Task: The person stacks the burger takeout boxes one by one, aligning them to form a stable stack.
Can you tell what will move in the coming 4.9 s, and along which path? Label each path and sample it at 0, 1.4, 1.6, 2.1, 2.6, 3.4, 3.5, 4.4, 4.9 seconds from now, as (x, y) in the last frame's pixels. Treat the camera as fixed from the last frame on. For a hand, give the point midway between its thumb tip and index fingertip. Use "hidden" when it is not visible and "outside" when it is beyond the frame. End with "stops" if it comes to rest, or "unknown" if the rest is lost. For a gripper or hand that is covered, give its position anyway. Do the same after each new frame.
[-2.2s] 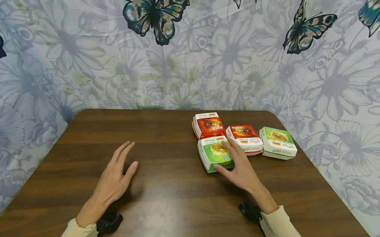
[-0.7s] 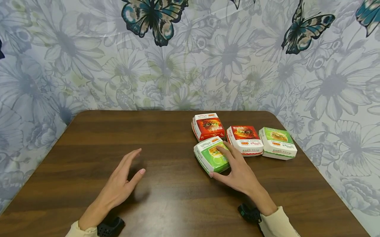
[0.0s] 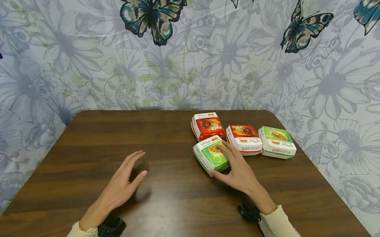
green and white burger box: (212, 155) (211, 154) (211, 154) (207, 157) (207, 157) (204, 159) (203, 160) (195, 169) (192, 175)
left hand: (144, 162) (145, 163) (145, 163) (145, 164) (146, 165) (147, 165) (146, 165) (152, 169) (156, 172)
right hand: (213, 159) (211, 161) (211, 161) (207, 165) (207, 164) (206, 166) (205, 167) (200, 176) (198, 183)

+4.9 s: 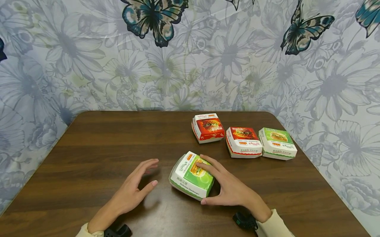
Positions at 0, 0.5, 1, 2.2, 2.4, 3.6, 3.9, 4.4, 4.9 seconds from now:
green and white burger box: (192, 175) (191, 178) (190, 179) (184, 183) stops
left hand: (157, 172) (163, 178) (165, 180) (170, 183) stops
right hand: (198, 183) (196, 187) (196, 190) (195, 189) (195, 188) (196, 184) (197, 179) (201, 172) (205, 165)

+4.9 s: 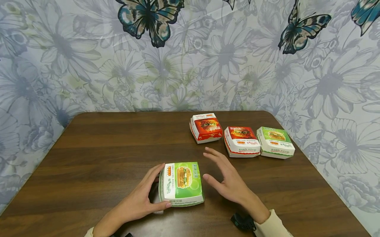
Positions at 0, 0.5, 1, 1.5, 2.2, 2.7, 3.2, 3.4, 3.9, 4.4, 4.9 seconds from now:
right hand: (203, 166) (210, 158) (218, 152) (226, 148) (231, 146) (237, 144) (239, 145) stops

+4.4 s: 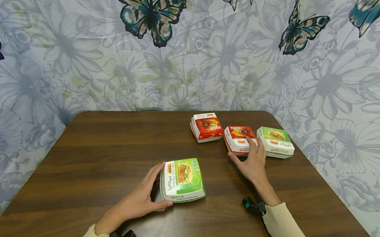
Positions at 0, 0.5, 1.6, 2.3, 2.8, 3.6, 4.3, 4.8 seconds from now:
red and white burger box: (241, 141) (241, 141) (241, 140) (242, 139) (243, 137) (242, 134) (235, 134) (231, 134)

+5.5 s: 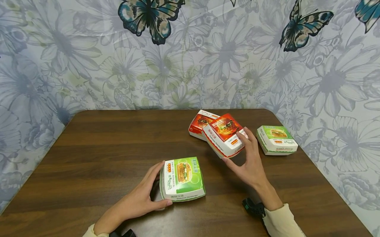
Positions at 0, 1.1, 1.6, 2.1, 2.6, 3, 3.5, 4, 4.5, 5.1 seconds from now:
red and white burger box: (225, 136) (211, 147) (206, 150) (203, 154) (200, 156) (197, 157) (196, 158) (193, 161) (191, 162) (188, 167)
right hand: (232, 146) (222, 157) (218, 161) (215, 163) (215, 165) (213, 165) (212, 166) (211, 167) (209, 170) (207, 172)

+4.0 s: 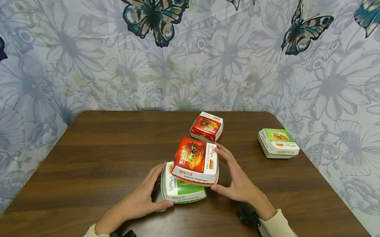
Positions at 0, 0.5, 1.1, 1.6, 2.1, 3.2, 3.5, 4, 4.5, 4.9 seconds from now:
red and white burger box: (195, 162) (193, 163) (190, 168) (188, 170) stops
left hand: (169, 183) (169, 183) (169, 183) (170, 184) (170, 184) (169, 182) (167, 182) (164, 177) (161, 172) (165, 165)
right hand: (213, 169) (211, 171) (209, 173) stops

